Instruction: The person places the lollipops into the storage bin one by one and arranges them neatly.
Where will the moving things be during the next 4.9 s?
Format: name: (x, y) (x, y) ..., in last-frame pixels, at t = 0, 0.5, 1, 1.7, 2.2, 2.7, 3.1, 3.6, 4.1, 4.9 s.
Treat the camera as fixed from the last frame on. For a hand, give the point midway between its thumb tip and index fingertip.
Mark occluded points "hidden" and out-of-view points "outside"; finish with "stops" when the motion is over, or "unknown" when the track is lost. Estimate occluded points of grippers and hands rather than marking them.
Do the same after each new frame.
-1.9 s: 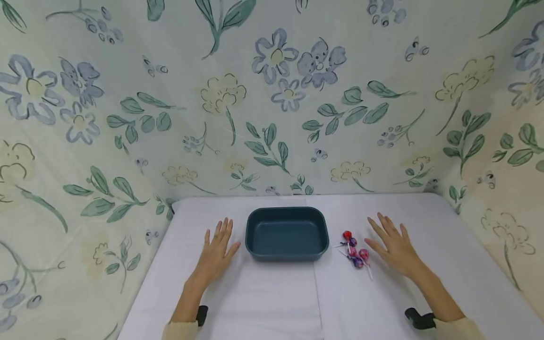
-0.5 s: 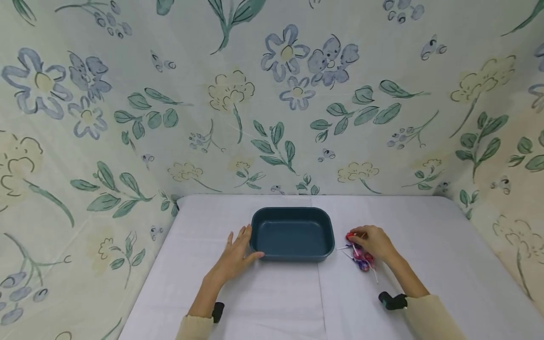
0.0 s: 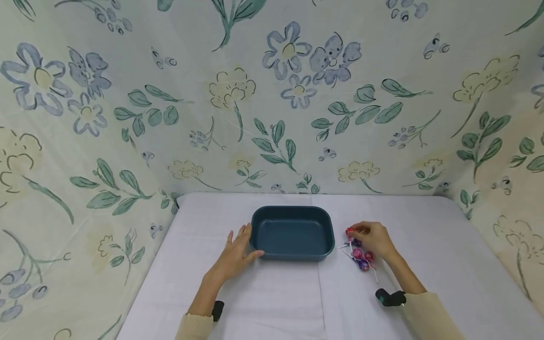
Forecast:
red lollipop: (349, 234) (328, 217) (283, 222) (264, 237) stops
right hand: (355, 232) (335, 211) (288, 219) (268, 235) (266, 235) (268, 234) (296, 222) (368, 231) (365, 240) (361, 237)

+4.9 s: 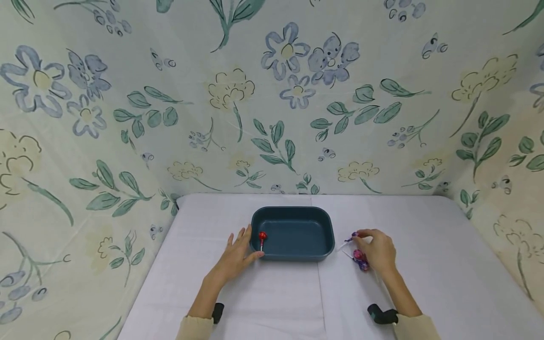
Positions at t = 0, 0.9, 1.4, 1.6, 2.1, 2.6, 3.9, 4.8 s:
purple lollipop: (354, 236) (311, 221) (280, 232) (274, 236) (269, 239) stops
pink lollipop: (370, 258) (370, 258) (370, 258) (370, 258) (370, 258) (370, 258) (368, 257) (358, 235)
right hand: (361, 237) (318, 218) (284, 230) (277, 234) (272, 237) (276, 233) (371, 256) (360, 232)

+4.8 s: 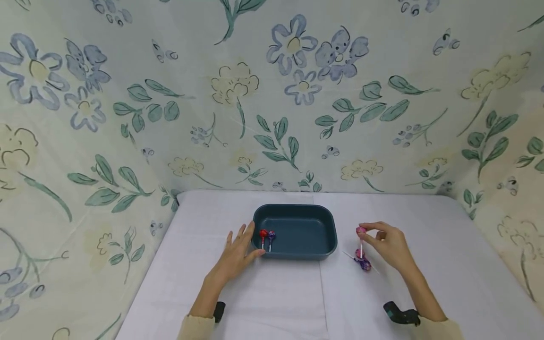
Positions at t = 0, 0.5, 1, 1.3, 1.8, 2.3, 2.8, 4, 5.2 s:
pink lollipop: (361, 234) (308, 223) (286, 228) (282, 232) (280, 236) stops
pink lollipop: (360, 254) (360, 254) (360, 254) (360, 254) (360, 254) (360, 254) (360, 254) (367, 253) (342, 227)
right hand: (364, 231) (310, 220) (289, 225) (284, 229) (282, 234) (284, 231) (335, 217) (370, 252) (347, 226)

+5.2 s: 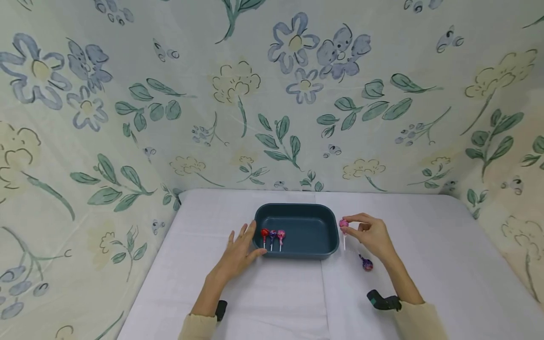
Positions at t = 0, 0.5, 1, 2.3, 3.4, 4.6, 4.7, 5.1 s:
pink lollipop: (344, 227) (302, 229) (290, 235) stops
purple lollipop: (367, 264) (367, 264) (367, 264) (367, 264) (369, 247) (319, 222) (314, 222) (301, 231)
right hand: (349, 225) (307, 225) (293, 233) (365, 240) (371, 249) (325, 221) (319, 221) (305, 230)

